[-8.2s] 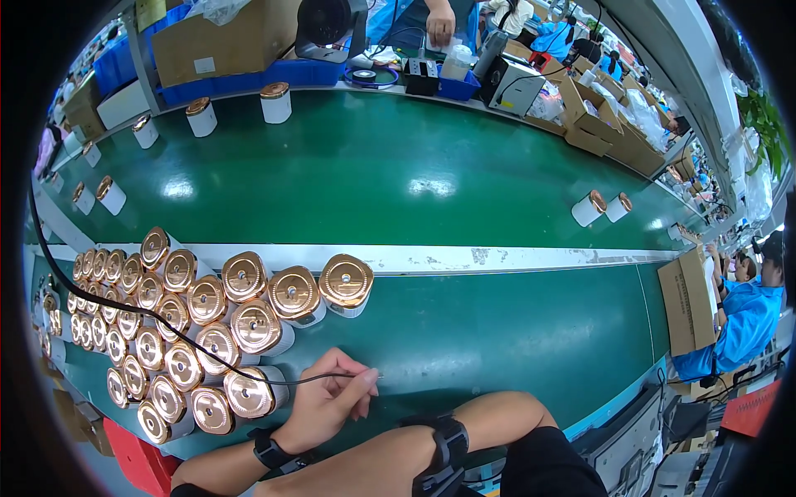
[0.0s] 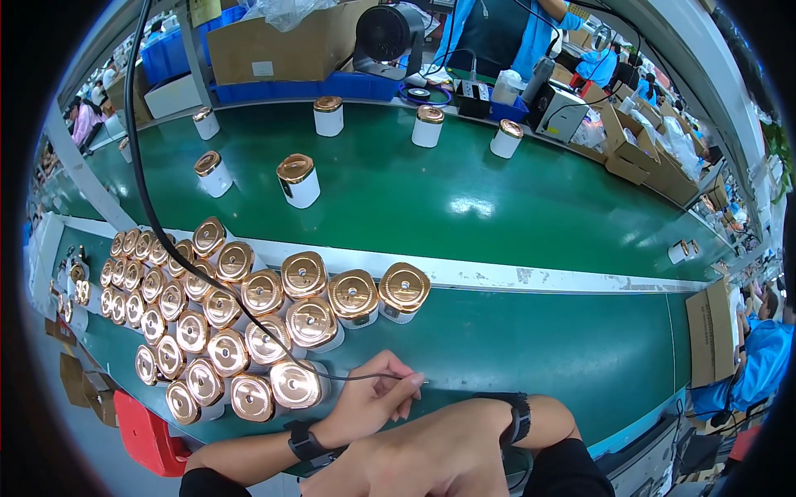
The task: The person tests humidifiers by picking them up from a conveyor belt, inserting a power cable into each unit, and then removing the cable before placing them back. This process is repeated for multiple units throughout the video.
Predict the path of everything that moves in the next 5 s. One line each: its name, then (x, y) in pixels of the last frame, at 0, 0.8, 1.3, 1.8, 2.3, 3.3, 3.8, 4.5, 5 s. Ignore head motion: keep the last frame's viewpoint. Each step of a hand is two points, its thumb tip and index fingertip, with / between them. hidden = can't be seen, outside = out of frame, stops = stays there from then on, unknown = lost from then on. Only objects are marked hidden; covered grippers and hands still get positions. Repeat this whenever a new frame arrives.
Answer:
black power cable: (239, 303) (241, 309) (236, 422) (212, 352) (230, 365) (223, 357) (211, 363) (228, 399) (242, 383)
white humidifier with gold lid: (506, 138) (506, 138) (527, 147) (464, 325) (445, 355) (628, 264) stops
white humidifier with gold lid: (428, 125) (428, 125) (428, 125) (428, 125) (428, 125) (428, 125) (487, 224) (440, 361) (454, 357)
left hand: (419, 380)/(411, 379) (409, 380)/(401, 376) (426, 397)/(421, 387) (412, 377)/(412, 362) (412, 379)/(413, 372) (417, 383)/(416, 372) (412, 374)/(409, 363) (419, 384)/(418, 376) (418, 381)/(419, 374)
right hand: outside (508, 312)/(476, 323) (522, 139)/(535, 138) (464, 310)/(456, 270) (430, 354)/(438, 303) (563, 192)/(591, 178) (509, 203)/(483, 195) (443, 350)/(428, 312) (446, 350)/(444, 305)

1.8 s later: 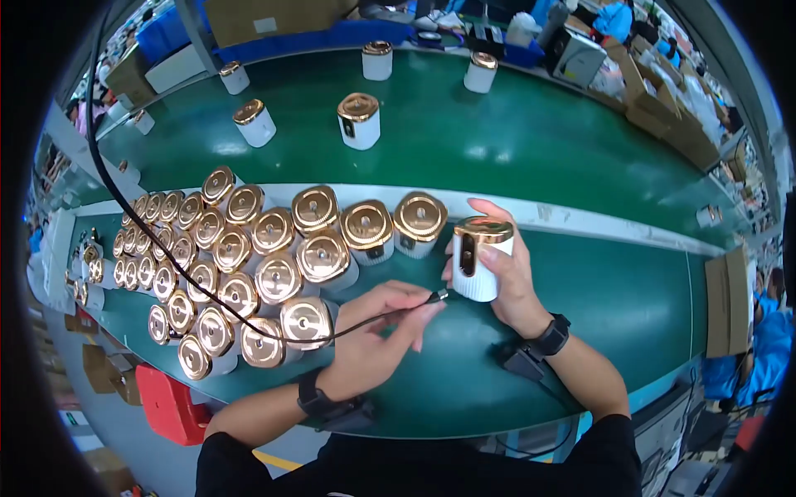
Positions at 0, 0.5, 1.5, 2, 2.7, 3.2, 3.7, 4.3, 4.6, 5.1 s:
black power cable: (218, 302) (237, 315) (231, 308) (218, 314) (235, 350) (249, 332) (355, 363) (263, 301) (253, 303) (251, 342)
white humidifier with gold lid: (480, 258) (458, 289) (645, 211) stops
white humidifier with gold lid: (480, 72) (480, 72) (480, 72) (512, 152) (454, 289) (470, 284) (461, 296) (569, 234) (609, 207) (609, 207)
white humidifier with gold lid: (359, 121) (359, 121) (359, 121) (359, 121) (359, 121) (359, 121) (359, 121) (359, 121) (493, 155) (473, 296)
left hand: (427, 318)/(426, 302) (427, 321)/(428, 314) (432, 327)/(431, 314) (427, 316)/(424, 303) (434, 326)/(434, 317) (433, 323)/(434, 316) (438, 322)/(439, 321) (443, 323)/(441, 316) (434, 313)/(431, 306) (440, 329)/(438, 322)
right hand: (481, 246)/(471, 206) (445, 293)/(454, 240) (580, 135)/(609, 123) (525, 140)/(498, 133) (459, 288)/(443, 250) (462, 289)/(459, 242) (471, 299)/(475, 246) (571, 161)/(611, 131) (491, 155)/(493, 137) (449, 299)/(469, 243)

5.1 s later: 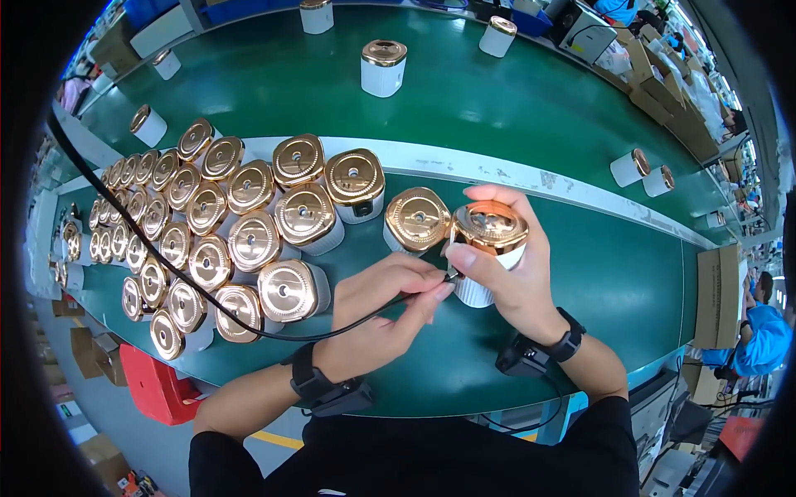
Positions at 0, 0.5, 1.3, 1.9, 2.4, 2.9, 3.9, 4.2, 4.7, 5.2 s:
black power cable: (224, 309) (220, 324) (208, 344) (220, 403) (207, 369) (214, 379) (201, 376) (191, 390) (198, 383) (197, 386)
white humidifier with gold lid: (488, 252) (476, 263) (513, 232) (348, 254) stops
white humidifier with gold lid: (383, 68) (383, 68) (383, 68) (383, 68) (474, 207) (461, 255) (637, 147) stops
white humidifier with gold lid: (498, 36) (498, 36) (498, 36) (498, 36) (498, 36) (498, 36) (580, 71) (515, 159) (466, 264) (590, 134)
left hand: (437, 293)/(436, 285) (447, 300)/(439, 295) (432, 299)/(427, 296) (467, 371)/(469, 356) (422, 293)/(421, 277) (427, 300)/(424, 289) (440, 326)/(437, 310) (437, 308)/(434, 290) (437, 314)/(426, 304) (434, 312)/(419, 304)
right hand: (451, 257)/(473, 196) (436, 269)/(464, 211) (471, 238)/(497, 186) (477, 142)/(496, 92) (504, 177)/(455, 157) (444, 258)/(463, 182) (570, 63)/(596, 63) (537, 145)/(498, 126) (443, 276)/(441, 212) (566, 130)/(596, 114)

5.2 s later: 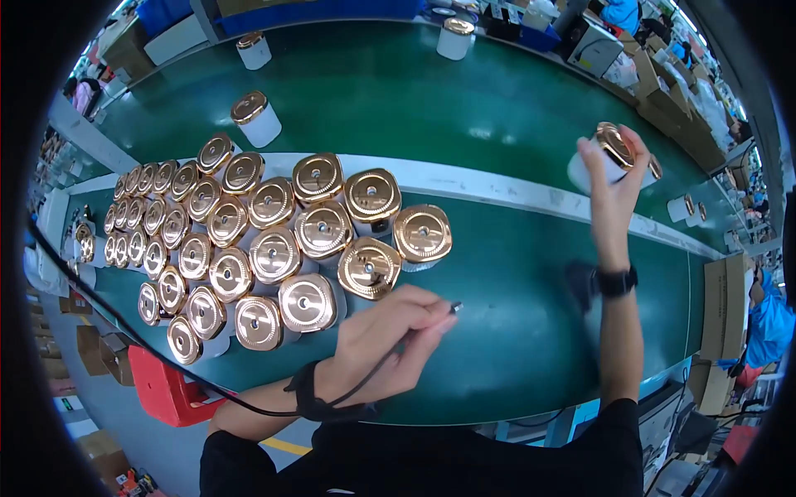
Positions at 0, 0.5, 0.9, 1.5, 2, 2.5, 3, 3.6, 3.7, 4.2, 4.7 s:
black power cable: (218, 390) (217, 409) (245, 412) (250, 380) (251, 375) (293, 339) (269, 387) (245, 387) (243, 389) (241, 380) (279, 394)
white humidifier with gold lid: (601, 158) (619, 169) stops
white humidifier with gold lid: (455, 39) (455, 39) (498, 127) (460, 274) (463, 272) (589, 153) stops
white humidifier with gold lid: (255, 118) (255, 118) (255, 118) (255, 118) (255, 118) (255, 118) (416, 130) (448, 314) (447, 313) (540, 136) (551, 119)
white humidifier with gold lid: (252, 50) (252, 50) (252, 50) (252, 50) (252, 50) (252, 50) (252, 50) (252, 50) (252, 50) (252, 50) (363, 28)
left hand: (448, 329)/(435, 321) (457, 342)/(450, 326) (459, 328)/(454, 309) (448, 314)/(440, 303) (449, 306)/(439, 300) (464, 329)/(456, 320) (445, 317)/(434, 307) (448, 319)/(436, 317) (449, 320)/(436, 316) (462, 337)/(448, 330) (457, 312)/(442, 294)
right hand: (578, 154)/(607, 136) (503, 47)/(548, 34) (529, 97)/(494, 84) (472, 259)/(466, 204) (476, 256)/(466, 209) (495, 113)/(526, 84) (484, 83)/(434, 88) (482, 249)/(465, 216) (478, 248)/(463, 219) (551, 124)/(571, 126) (378, 23)/(391, 15)

